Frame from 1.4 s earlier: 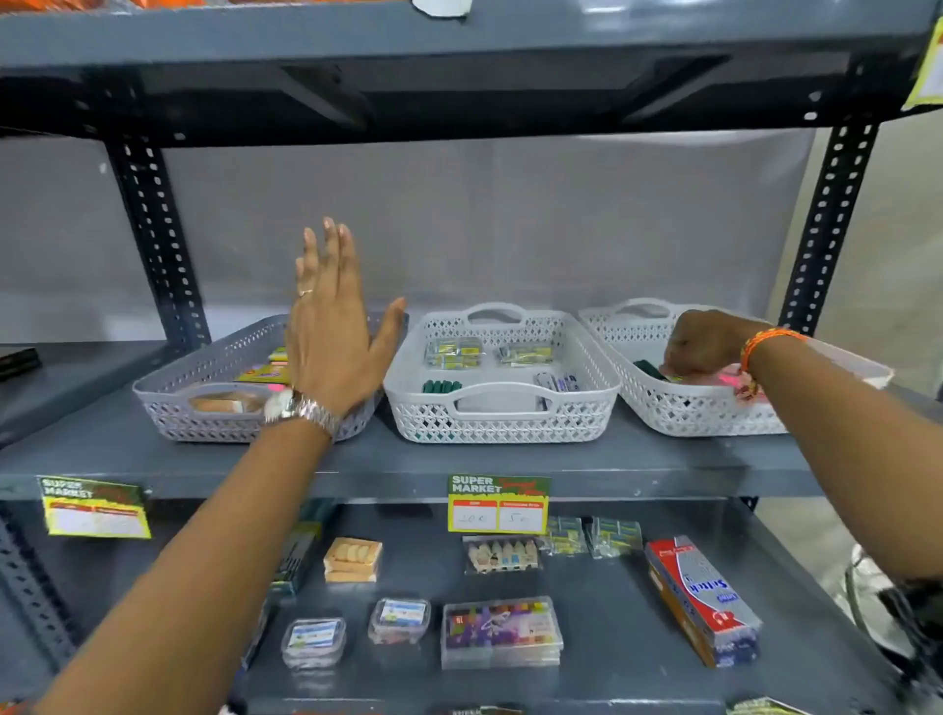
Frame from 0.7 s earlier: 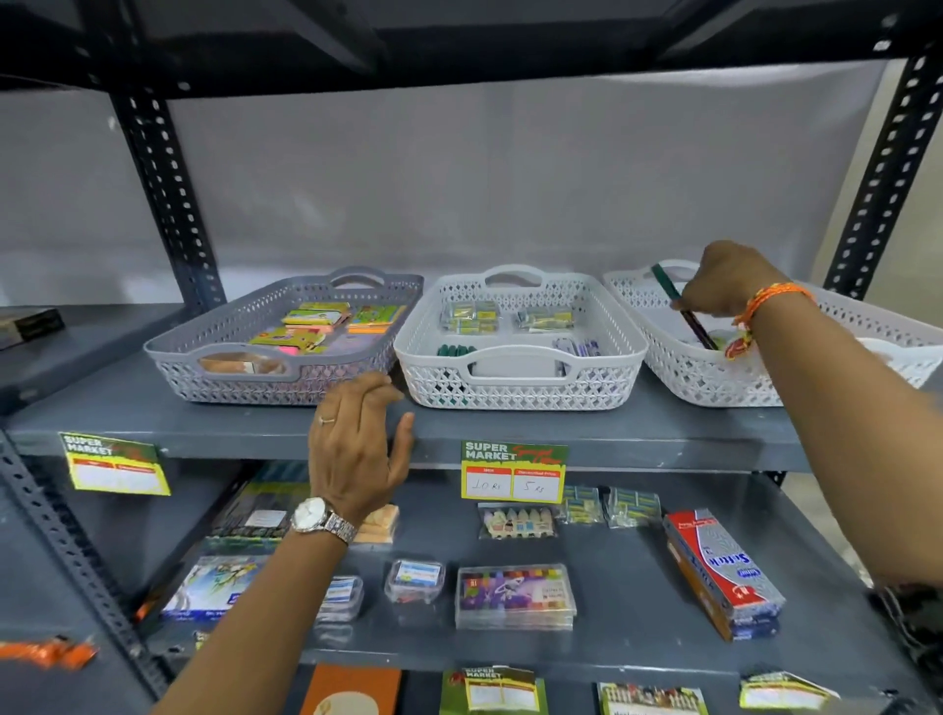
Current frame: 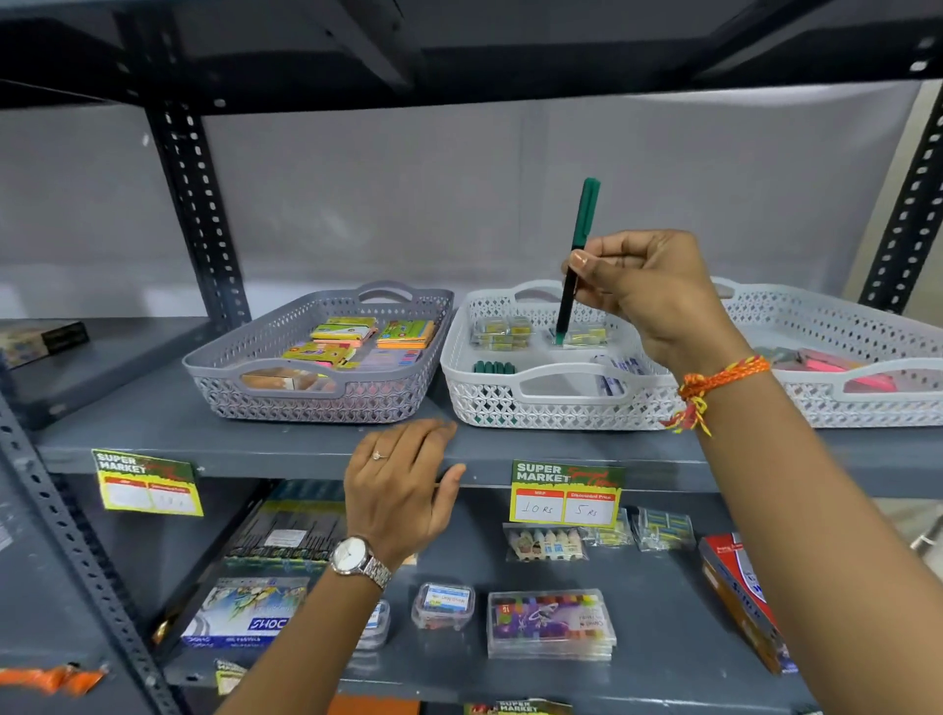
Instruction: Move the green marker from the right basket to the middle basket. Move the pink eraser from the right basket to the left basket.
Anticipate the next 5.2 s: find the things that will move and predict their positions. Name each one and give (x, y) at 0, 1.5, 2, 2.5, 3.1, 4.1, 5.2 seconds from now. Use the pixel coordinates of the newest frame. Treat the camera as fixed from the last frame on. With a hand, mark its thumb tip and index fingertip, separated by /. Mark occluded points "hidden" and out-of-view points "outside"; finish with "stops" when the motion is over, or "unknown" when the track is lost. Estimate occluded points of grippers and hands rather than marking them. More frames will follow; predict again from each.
green marker: (576, 261) (509, 370) stops
green marker: hidden hidden hidden (718, 307) (596, 268) hidden (515, 370)
right hand: (574, 262)/(578, 262) (652, 284)/(666, 285) (736, 339)/(734, 342) (724, 334)/(739, 329) (591, 322)/(607, 302) (505, 387)/(512, 385) (779, 357)/(803, 363)

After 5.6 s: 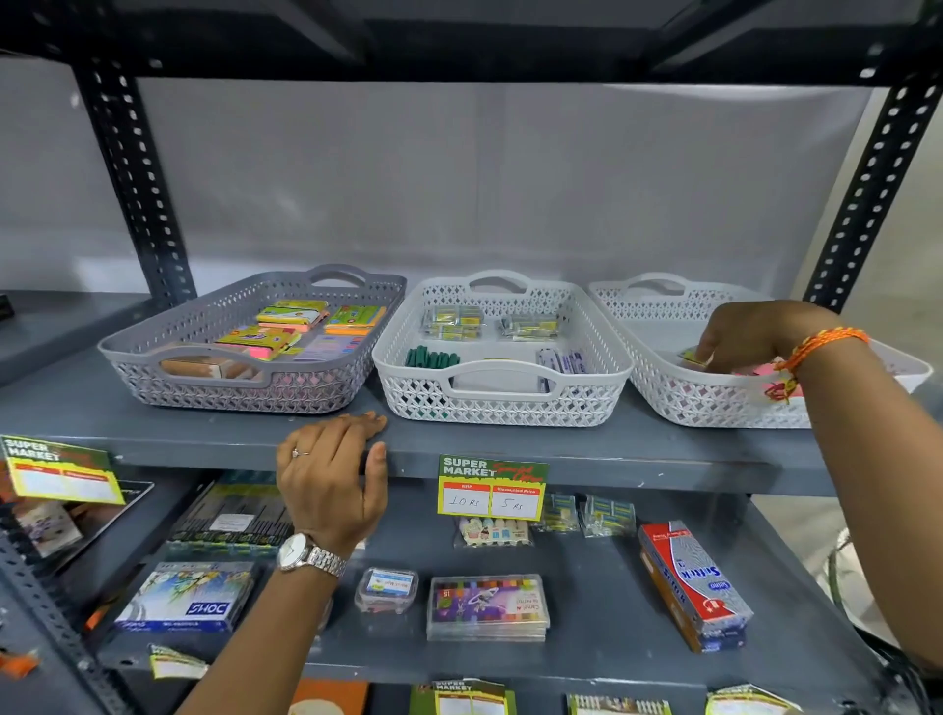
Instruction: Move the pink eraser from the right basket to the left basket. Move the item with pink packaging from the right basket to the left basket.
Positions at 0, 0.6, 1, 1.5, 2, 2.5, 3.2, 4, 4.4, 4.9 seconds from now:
pale pink eraser pack: (757, 369) (694, 307) (664, 272) (466, 269) (283, 344) (275, 361) (298, 359) stops
bright pink sticky-note pack: (759, 366) (759, 366) (759, 366) (759, 366) (759, 366) (759, 366) (759, 366) (773, 366) (739, 316) (655, 240)
left hand: (373, 434)/(373, 424) (374, 435)/(375, 424) (375, 441)/(379, 421) (286, 450)/(290, 428) (235, 448)/(247, 420) (235, 453)/(246, 426) (387, 439)/(382, 440) (397, 434)/(386, 436) (399, 435)/(395, 426) (397, 435)/(393, 428)
right hand: (691, 366)/(714, 368) (697, 336)/(700, 294) (653, 302)/(663, 239) (439, 306)/(451, 253) (286, 356)/(304, 342) (289, 357)/(298, 354) (684, 275)/(668, 279) (775, 377)/(765, 355) (746, 304)/(733, 295) (664, 239)/(657, 215)

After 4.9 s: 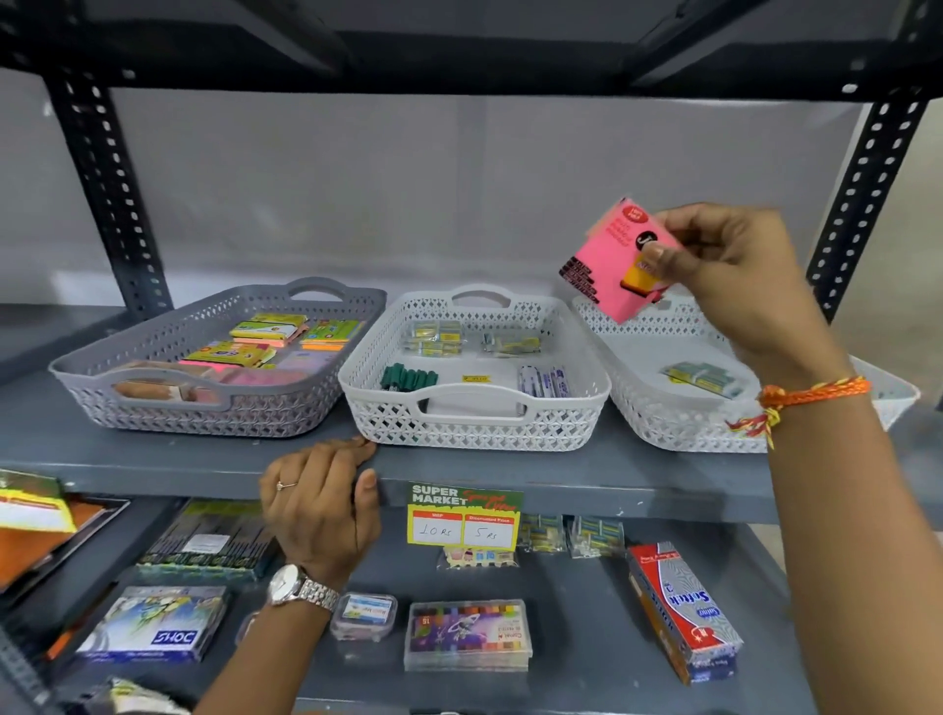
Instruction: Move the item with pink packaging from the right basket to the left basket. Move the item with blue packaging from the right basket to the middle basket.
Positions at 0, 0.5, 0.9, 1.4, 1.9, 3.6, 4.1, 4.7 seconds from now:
bright pink sticky-note pack: (620, 261) (481, 282) (311, 283) (300, 341) (306, 356) stops
clear pack of blue erasers: (703, 379) (703, 379) (703, 379) (703, 379) (703, 379) (691, 377) (682, 345) (624, 278)
left hand: (362, 460)/(361, 451) (361, 470)/(365, 448) (273, 472)/(282, 447) (274, 476)/(283, 449) (271, 472)/(284, 448) (365, 462)/(367, 454) stops
right hand: (639, 256)/(631, 232) (510, 273)/(498, 250) (334, 265)/(337, 263) (318, 325)/(331, 324) (331, 307)/(327, 310) (709, 401)/(729, 380) (697, 340)/(696, 331) (654, 271)/(656, 251)

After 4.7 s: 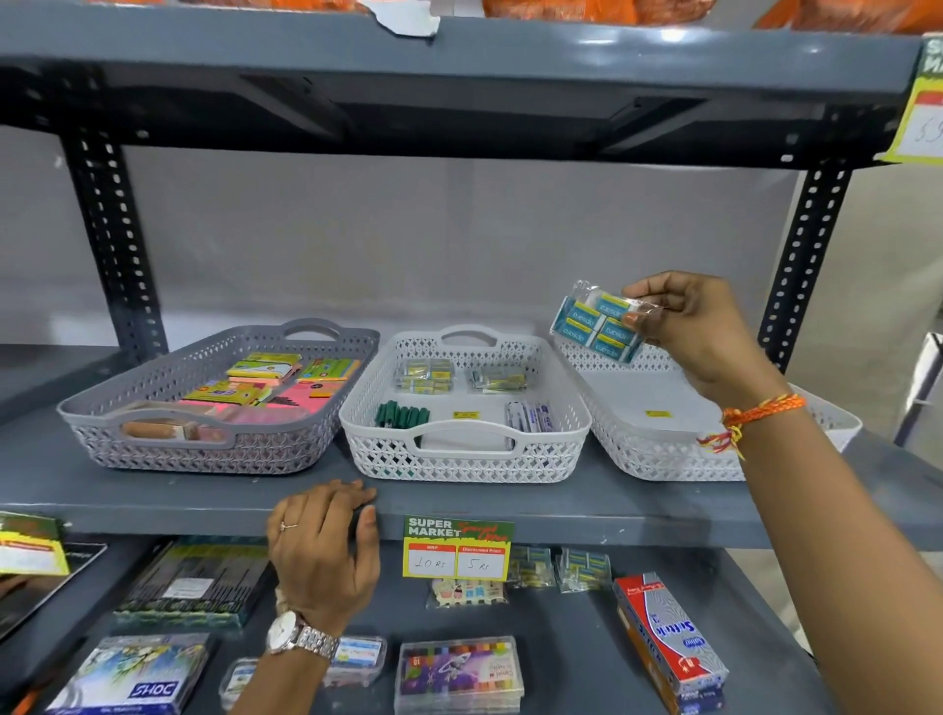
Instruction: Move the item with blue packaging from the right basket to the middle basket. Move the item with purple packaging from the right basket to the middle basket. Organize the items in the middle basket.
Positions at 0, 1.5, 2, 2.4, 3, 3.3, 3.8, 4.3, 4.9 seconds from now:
clear pack of blue erasers: (600, 323) (488, 373) stops
slim purple-printed packet: hidden hidden hidden (606, 414) (609, 334) (579, 320) (524, 408) (503, 425) (517, 428)
left hand: (365, 496)/(366, 493) (363, 501)/(363, 496) (362, 502)/(361, 494) (361, 506)/(361, 489) (367, 506)/(367, 493) (369, 506)/(367, 493) (366, 513)/(367, 492) (332, 393)/(331, 384) (409, 429)/(416, 387)
right hand: (626, 316)/(627, 299) (539, 318)/(526, 319) (655, 438)/(644, 434) (637, 437)/(633, 434) (624, 383)/(628, 350) (595, 357)/(598, 331) (537, 414)/(539, 416) (525, 400)/(550, 392) (500, 424)/(522, 399)

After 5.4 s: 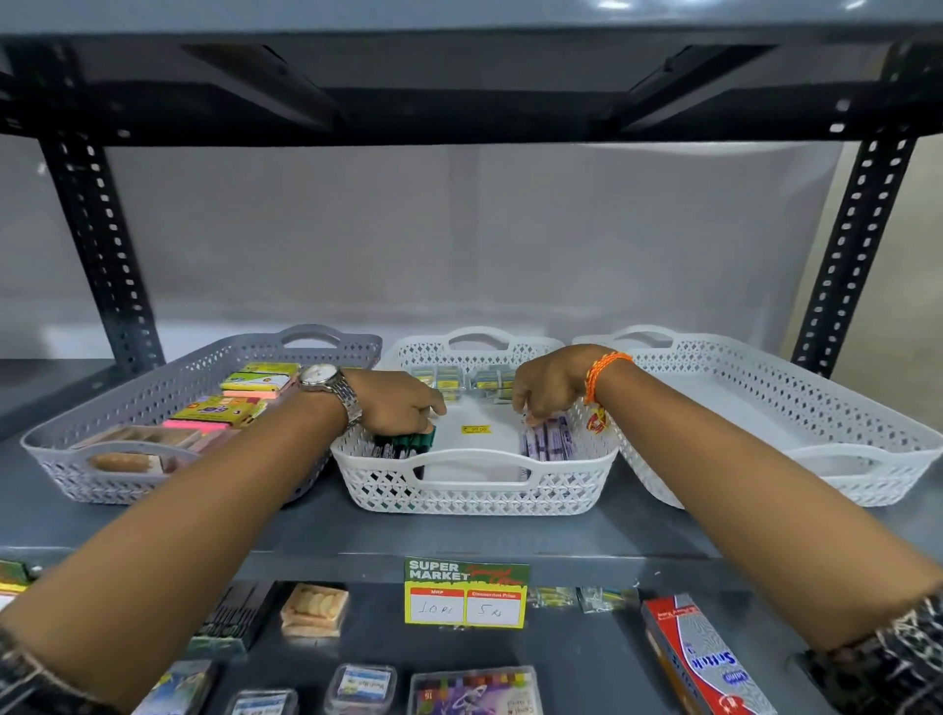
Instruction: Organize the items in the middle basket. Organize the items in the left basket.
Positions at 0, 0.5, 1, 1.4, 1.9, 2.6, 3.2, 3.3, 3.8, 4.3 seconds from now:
pale pink eraser pack: hidden hidden hidden hidden hidden (246, 447) (240, 449) (240, 448) (295, 446) (295, 446)
left hand: (431, 421)/(440, 412) (439, 440)/(438, 424) (440, 402)/(441, 355) (423, 407)/(438, 373) (432, 395)/(446, 351) (128, 462)/(193, 419) (163, 471)/(168, 455) (148, 469)/(178, 454) (197, 434)/(244, 393) (206, 433)/(246, 395)
right hand: (525, 421)/(527, 407) (516, 447)/(527, 421) (500, 378)/(496, 343) (515, 397)/(506, 366) (516, 403)/(510, 366) (254, 447)/(258, 428) (260, 470)/(253, 455) (264, 470)/(254, 455) (283, 434)/(323, 414) (285, 439)/(311, 410)

